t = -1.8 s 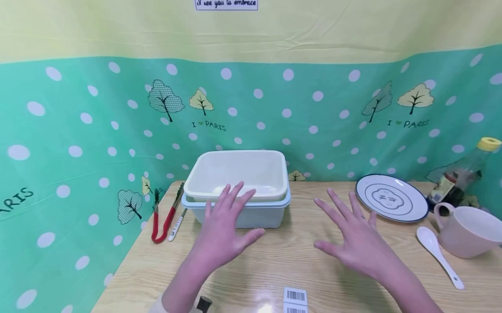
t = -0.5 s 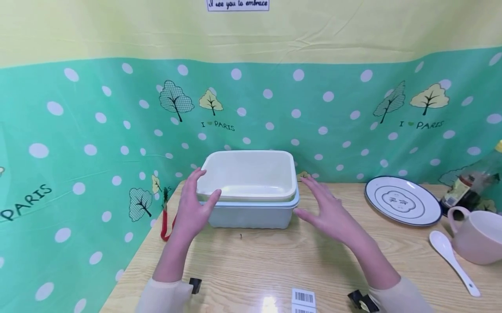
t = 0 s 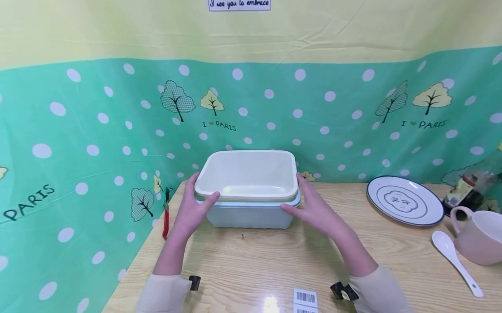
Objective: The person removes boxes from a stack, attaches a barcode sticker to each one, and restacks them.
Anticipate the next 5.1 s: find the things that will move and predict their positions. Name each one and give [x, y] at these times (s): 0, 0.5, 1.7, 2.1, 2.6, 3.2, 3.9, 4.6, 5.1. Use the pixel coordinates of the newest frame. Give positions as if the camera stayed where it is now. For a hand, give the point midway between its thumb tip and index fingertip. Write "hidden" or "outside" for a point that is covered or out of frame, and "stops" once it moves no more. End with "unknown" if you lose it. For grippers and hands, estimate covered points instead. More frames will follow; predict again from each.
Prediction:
white plastic box: [248, 177] [248, 176] [244, 163] [246, 157] [264, 158] [315, 159] [369, 174] [370, 185] [358, 196]
left hand: [203, 183] [205, 185] [188, 170] [185, 169] [200, 170] [243, 164] [291, 170] [299, 177] [297, 192]
right hand: [286, 188] [284, 184] [292, 166] [300, 163] [324, 165] [380, 171] [445, 191] [437, 197] [419, 205]

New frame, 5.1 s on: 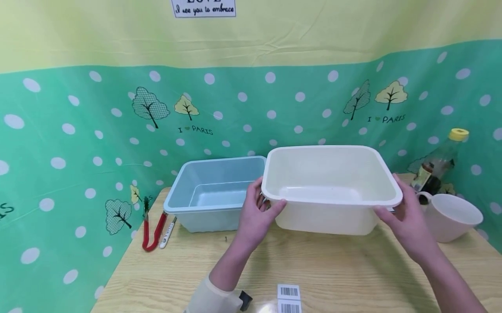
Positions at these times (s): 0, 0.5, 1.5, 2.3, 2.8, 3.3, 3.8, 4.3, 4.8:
white plastic box: [329, 189] [328, 196] stops
left hand: [273, 189] [275, 194] [281, 199] [272, 194] [269, 201] [263, 221] [264, 244] [274, 270] [274, 283]
right hand: [383, 192] [380, 199] [381, 209] [383, 204] [381, 202] [330, 234] [303, 252] [297, 270] [298, 283]

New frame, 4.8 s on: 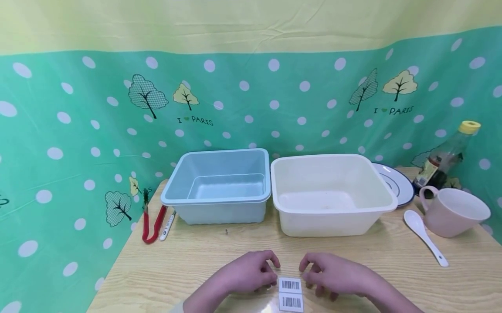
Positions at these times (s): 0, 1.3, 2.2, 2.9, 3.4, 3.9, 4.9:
white barcode sticker: [290, 285] [296, 273] [297, 256] [305, 249] [309, 243] [310, 246] [303, 275]
white barcode sticker: [291, 303] [293, 289] [300, 266] [301, 265] [297, 265] [293, 287] [289, 296]
pale blue sticker backing sheet: [290, 294] [294, 281] [299, 262] [300, 256] [298, 255] [295, 277] [292, 286]
left hand: [276, 278] [286, 282] [294, 256] [293, 252] [288, 253] [286, 272] [296, 263]
right hand: [300, 278] [294, 265] [291, 256] [302, 246] [313, 237] [314, 236] [300, 261]

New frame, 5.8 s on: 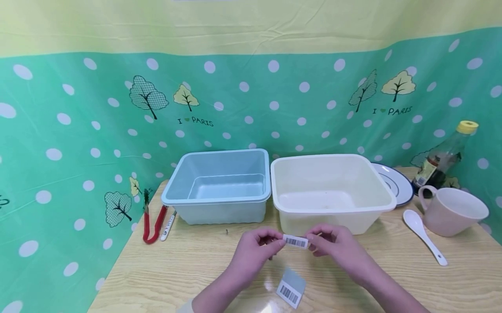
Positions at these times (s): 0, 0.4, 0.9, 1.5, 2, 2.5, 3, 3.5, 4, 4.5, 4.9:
white barcode sticker: [296, 242] [295, 238] [309, 236] [322, 228] [323, 226] stops
left hand: [283, 243] [283, 241] [298, 239] [314, 237] [315, 237] [313, 236] [311, 235] [311, 238] [313, 251] [289, 260] [283, 274]
right hand: [303, 239] [304, 240] [317, 240] [328, 236] [328, 235] [334, 233] [324, 236] [315, 237] [315, 250] stops

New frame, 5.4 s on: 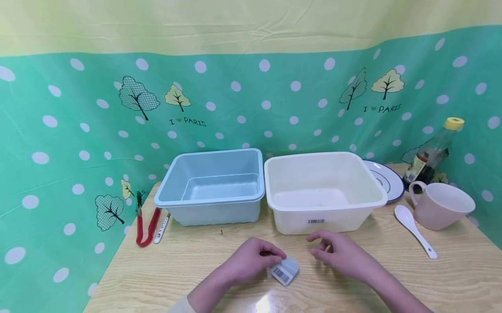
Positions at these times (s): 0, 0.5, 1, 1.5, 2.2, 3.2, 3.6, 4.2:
white barcode sticker: [282, 275] [280, 252] [284, 254] [281, 253] [283, 257] [282, 252] [280, 254] [280, 259]
pale blue sticker backing sheet: [286, 269] [281, 243] [284, 243] [280, 242] [288, 253] [276, 244] [273, 242] [273, 263]
left hand: [281, 263] [272, 237] [274, 238] [273, 237] [278, 242] [269, 235] [264, 232] [267, 250]
right hand: [307, 249] [294, 249] [287, 259] [283, 247] [275, 260] [280, 262] stops

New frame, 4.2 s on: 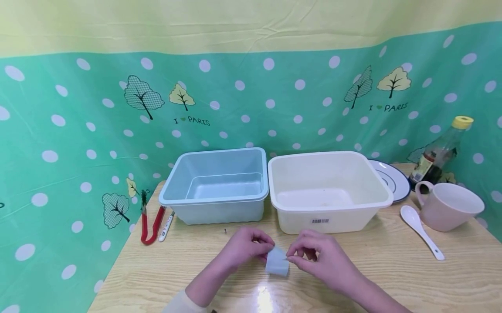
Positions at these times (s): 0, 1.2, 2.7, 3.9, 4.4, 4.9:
white barcode sticker: [284, 259] [286, 260] [266, 228] [231, 215] [230, 212] [230, 210]
left hand: [270, 250] [284, 262] [254, 232] [221, 223] stops
right hand: [286, 261] [286, 259] [271, 236] [236, 224] stops

